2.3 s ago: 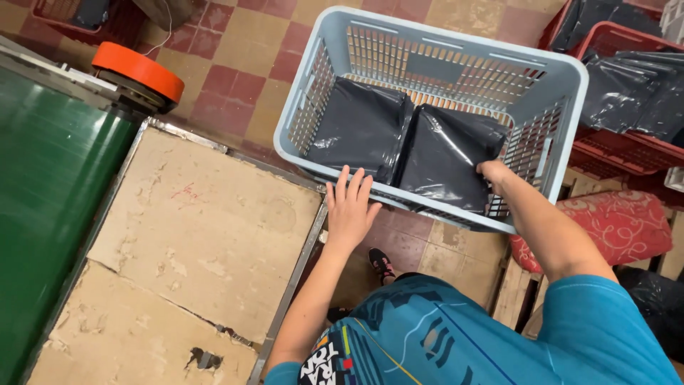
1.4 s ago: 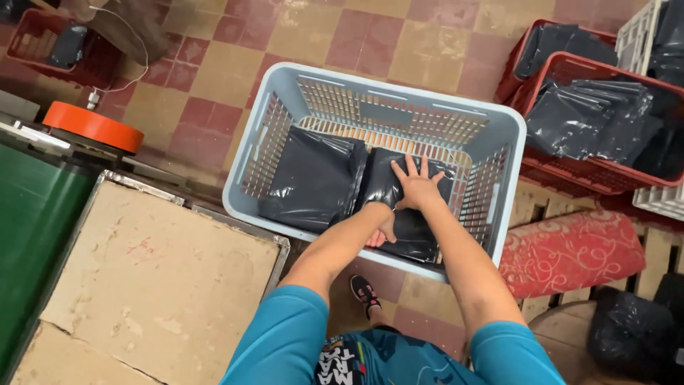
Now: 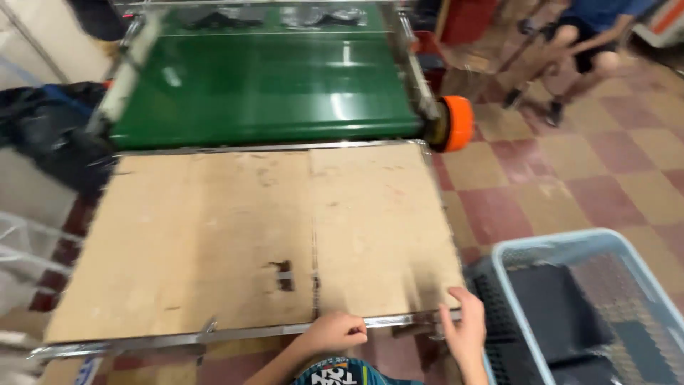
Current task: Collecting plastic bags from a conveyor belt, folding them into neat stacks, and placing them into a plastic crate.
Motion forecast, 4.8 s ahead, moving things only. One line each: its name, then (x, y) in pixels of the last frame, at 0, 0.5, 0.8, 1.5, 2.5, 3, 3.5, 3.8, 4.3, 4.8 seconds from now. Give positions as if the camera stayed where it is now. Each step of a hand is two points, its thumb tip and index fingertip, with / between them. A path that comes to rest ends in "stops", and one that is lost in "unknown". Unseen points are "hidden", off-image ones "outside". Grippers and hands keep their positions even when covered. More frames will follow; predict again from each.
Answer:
stack of black plastic bags: (219, 18) (219, 18) (219, 18) (219, 18) (219, 18) (219, 18) (219, 18) (209, 113) (170, 189) (156, 256)
stack of black plastic bags: (324, 17) (324, 17) (324, 17) (324, 17) (324, 17) (324, 17) (324, 17) (348, 111) (352, 186) (355, 202)
left hand: (362, 337)/(361, 342) (205, 292)/(204, 296) (173, 247)/(169, 257) (174, 247)/(167, 259) (172, 250)/(169, 258) (207, 180)/(209, 183) (188, 141)/(204, 150) (164, 143)/(185, 152) (134, 281)/(140, 275) (113, 286)/(116, 293)
right hand: (446, 307)/(453, 292) (312, 249)/(339, 232) (312, 247)/(334, 233) (314, 247)/(334, 234) (319, 249)/(335, 236) (331, 185)/(330, 188) (326, 143)/(326, 151) (327, 128)/(328, 144) (351, 296)/(362, 318) (239, 314)/(236, 295)

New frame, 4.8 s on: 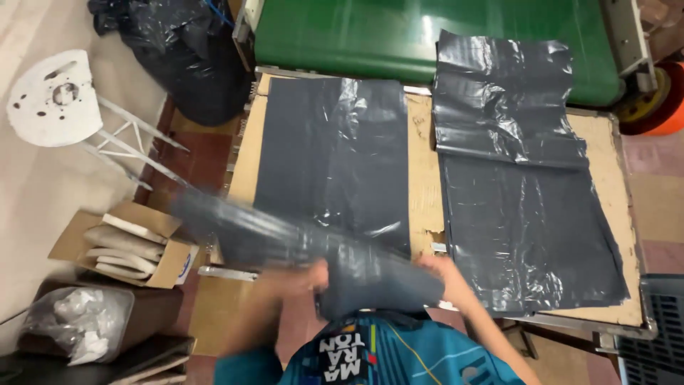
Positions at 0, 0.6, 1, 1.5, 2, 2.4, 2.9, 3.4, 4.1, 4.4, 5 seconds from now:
stack of black plastic bags: (326, 198) (334, 155) (340, 154) (333, 161) (343, 186) (334, 206) (331, 207) (335, 216) (331, 215) stops
stack of black plastic bags: (518, 176) (518, 176) (518, 176) (518, 176) (518, 176) (518, 176) (518, 176) (518, 176) (515, 182) (497, 179) (503, 167)
left hand: (325, 236)/(320, 242) (278, 224)/(262, 228) (287, 208)/(274, 201) (370, 163)/(360, 143) (266, 129)/(306, 141) (271, 157)/(266, 153) (326, 209)/(313, 176) (319, 276)/(313, 273) (315, 212)/(305, 196) (460, 279)/(481, 252) (462, 261)/(485, 245)
right hand: (416, 281)/(412, 259) (406, 213)/(412, 214) (416, 192)/(423, 187) (375, 111)/(392, 103) (392, 177)/(396, 173) (403, 223)/(394, 219) (343, 200)/(356, 170) (320, 288)/(311, 261) (533, 242)/(544, 234) (580, 253)/(621, 250) (618, 202)/(621, 200)

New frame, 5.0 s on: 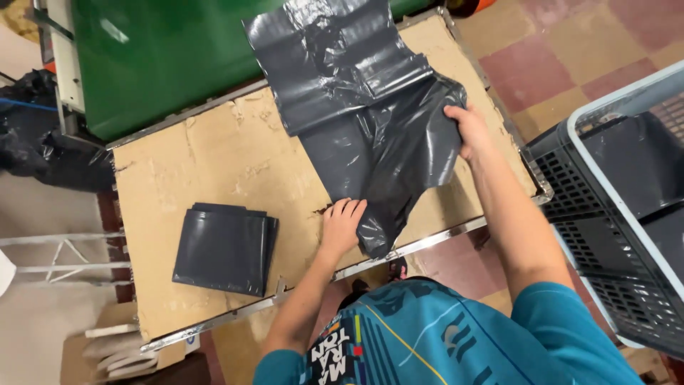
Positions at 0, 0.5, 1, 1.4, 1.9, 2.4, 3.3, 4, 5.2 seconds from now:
stack of black plastic bags: (363, 118) (378, 205) (368, 157) (369, 162) (367, 157) (380, 193) (394, 189) (409, 185) (263, 226)
left hand: (354, 227)/(364, 203) (337, 322)/(346, 305) (251, 128)/(273, 132) (290, 146)/(283, 152) (336, 122)/(350, 130) (290, 170)/(302, 172) (385, 224)/(381, 225) (370, 167)/(351, 158) (191, 237)/(172, 240)
right hand: (443, 107)/(451, 102) (569, 252)/(550, 220) (422, 89)/(428, 85) (395, 88)/(413, 66) (381, 71)/(386, 59) (440, 183)/(434, 180) (391, 250)/(386, 239) (431, 201)/(423, 209) (258, 248)/(267, 226)

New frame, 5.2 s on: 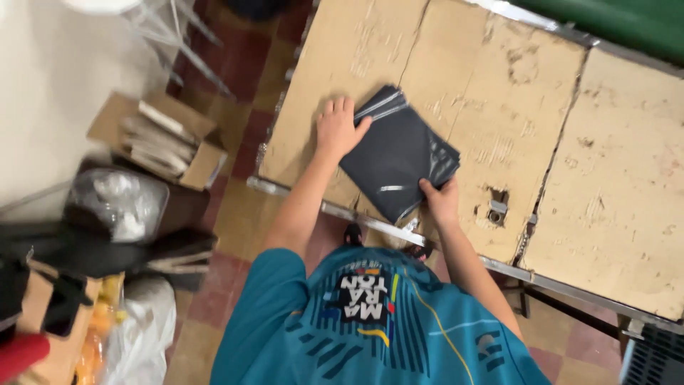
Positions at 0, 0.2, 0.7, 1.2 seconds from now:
stack of black plastic bags: (398, 158) (395, 164) (458, 218) outside
stack of black plastic bags: (400, 153) (397, 159) (460, 215) outside
left hand: (371, 122)/(350, 109) (383, 124)/(364, 106) (445, 182)/(461, 164) (519, 266)/(523, 252)
right hand: (421, 181)/(439, 167) (424, 180)/(465, 159) (486, 211)/(492, 203) outside

